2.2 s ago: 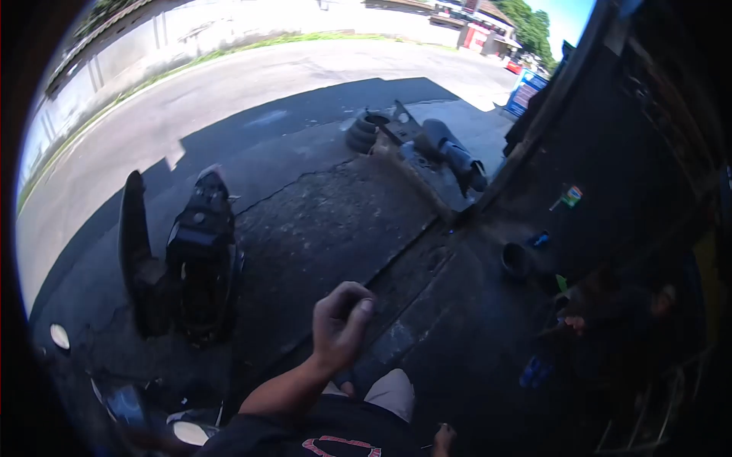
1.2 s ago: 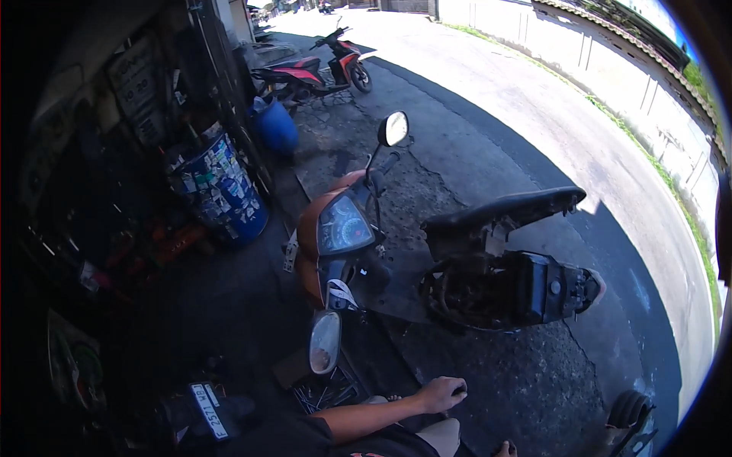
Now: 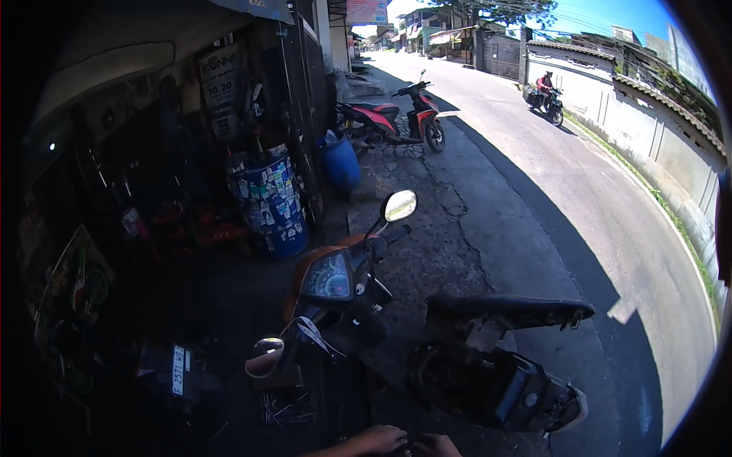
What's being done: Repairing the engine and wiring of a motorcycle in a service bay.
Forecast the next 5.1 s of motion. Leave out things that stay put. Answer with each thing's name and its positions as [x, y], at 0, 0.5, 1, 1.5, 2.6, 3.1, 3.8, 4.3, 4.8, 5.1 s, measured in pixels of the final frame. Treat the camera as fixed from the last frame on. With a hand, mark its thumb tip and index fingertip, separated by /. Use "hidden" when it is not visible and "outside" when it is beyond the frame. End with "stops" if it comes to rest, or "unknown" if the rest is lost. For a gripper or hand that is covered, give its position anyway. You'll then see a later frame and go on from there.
left hand: [407, 444]/[403, 441] [441, 445]/[439, 442] [453, 456]/[455, 454] [456, 446]/[451, 450] outside outside outside outside outside outside
right hand: [414, 444]/[417, 437] [442, 450]/[442, 447] outside outside outside outside outside unknown

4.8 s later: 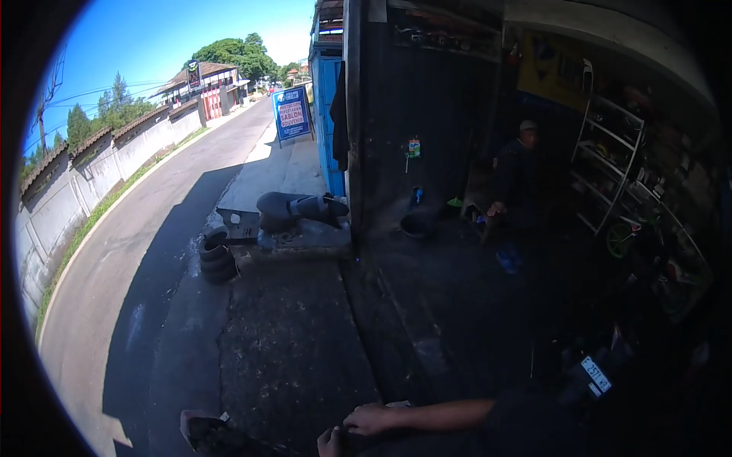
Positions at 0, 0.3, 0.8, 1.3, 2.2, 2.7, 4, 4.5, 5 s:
thin black pick tool: hidden hidden [343, 436] [327, 437] outside outside hidden hidden hidden
left hand: [331, 428]/[343, 431] [338, 427]/[346, 431] [323, 446]/[331, 444] [337, 446]/[338, 439] outside outside outside outside outside
right hand: [349, 431]/[349, 428] [349, 428]/[351, 425] [344, 436]/[343, 435] [325, 434]/[325, 434] outside outside outside stops

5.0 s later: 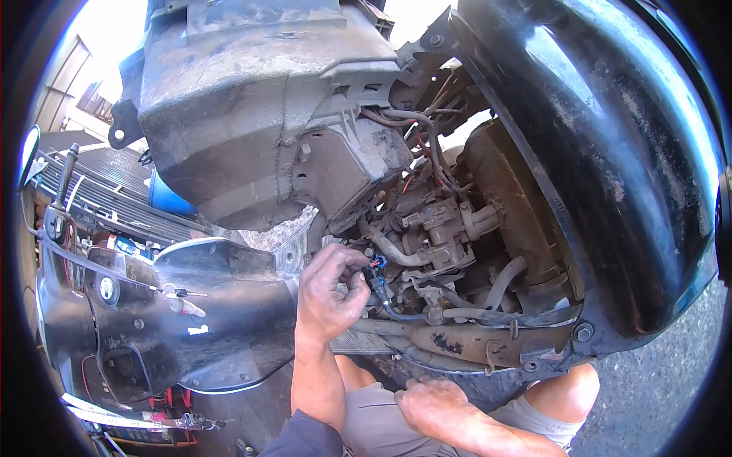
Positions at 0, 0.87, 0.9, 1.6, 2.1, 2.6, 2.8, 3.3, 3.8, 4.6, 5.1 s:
left hand: [355, 277]/[360, 260] [343, 259]/[342, 247] [344, 261]/[343, 246] [359, 271]/[360, 257] [358, 273]/[359, 259] [369, 280]/[363, 271] [372, 280]/[365, 275] [366, 281]/[359, 271] [365, 273]/[356, 262] [399, 262]/[388, 247] [400, 266]/[392, 252]
right hand: [410, 408]/[410, 404] [415, 407]/[422, 400] [415, 406]/[423, 399] [424, 400]/[428, 393] [420, 402]/[426, 397] [421, 401]/[426, 396] [420, 402]/[425, 396] [417, 404]/[423, 400] [416, 402]/[422, 398] [428, 392]/[433, 379] [425, 391]/[432, 379]

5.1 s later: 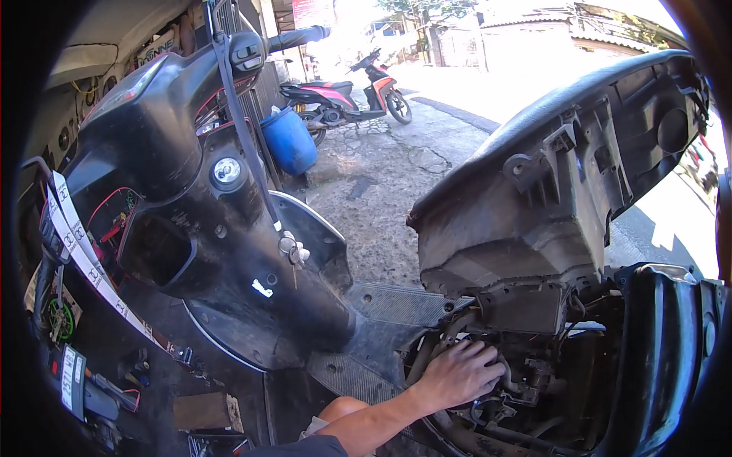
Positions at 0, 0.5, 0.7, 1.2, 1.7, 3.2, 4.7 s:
left hand: [492, 381]/[496, 369] [483, 383]/[487, 370] [493, 381]/[495, 370] [489, 377]/[493, 368] [487, 379]/[493, 368] [467, 370]/[476, 362] [462, 371]/[464, 365]

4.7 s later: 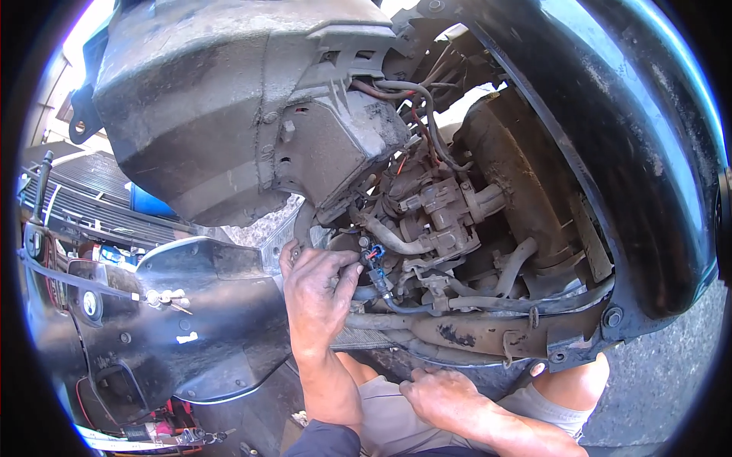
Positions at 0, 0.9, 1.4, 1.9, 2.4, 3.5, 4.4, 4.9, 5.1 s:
thin black pick tool: hidden hidden [397, 391] [400, 400] [491, 266] hidden hidden hidden hidden
left hand: [358, 268]/[353, 260] [360, 268]/[356, 261] [362, 266]/[357, 260] [359, 267]/[358, 259] [353, 264]/[357, 249] [363, 267]/[348, 244] [372, 262]/[358, 246] stops
right hand: [416, 399]/[414, 394] [414, 396]/[413, 391] [412, 394]/[412, 388] [405, 403]/[405, 393] [450, 266]/[462, 258] [451, 242]/[463, 233] [418, 255]/[431, 240] [414, 265]/[427, 252] [413, 265]/[427, 250]

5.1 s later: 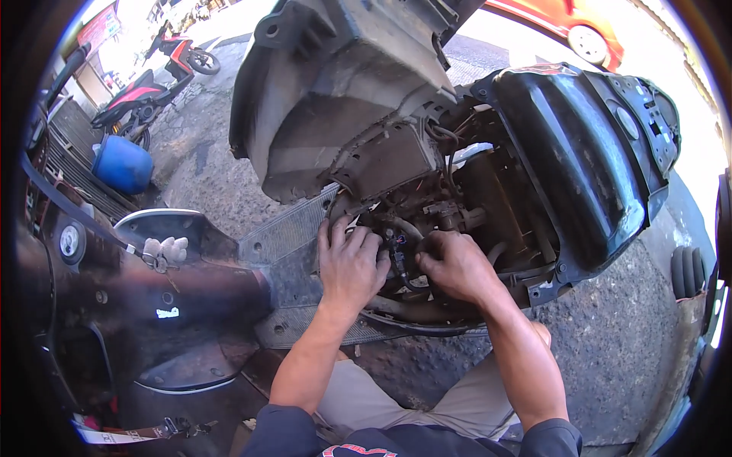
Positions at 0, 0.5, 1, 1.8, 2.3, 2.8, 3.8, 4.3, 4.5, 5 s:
left hand: [382, 253]/[376, 243] [380, 256]/[377, 244] [372, 251]/[372, 243] [380, 250]/[379, 244] [381, 249]/[379, 242] [384, 249]/[385, 240] [384, 247]/[384, 238] [387, 247]/[385, 238] [383, 245]/[379, 232] [393, 249]/[392, 234]
right hand: [422, 255]/[428, 248] [420, 258]/[422, 253] [418, 260]/[420, 249] [414, 260]/[418, 250] [413, 253]/[411, 245] [411, 252]/[411, 241] [402, 249]/[402, 237] [403, 249]/[401, 236] [395, 248]/[395, 235] [408, 243]/[413, 240]

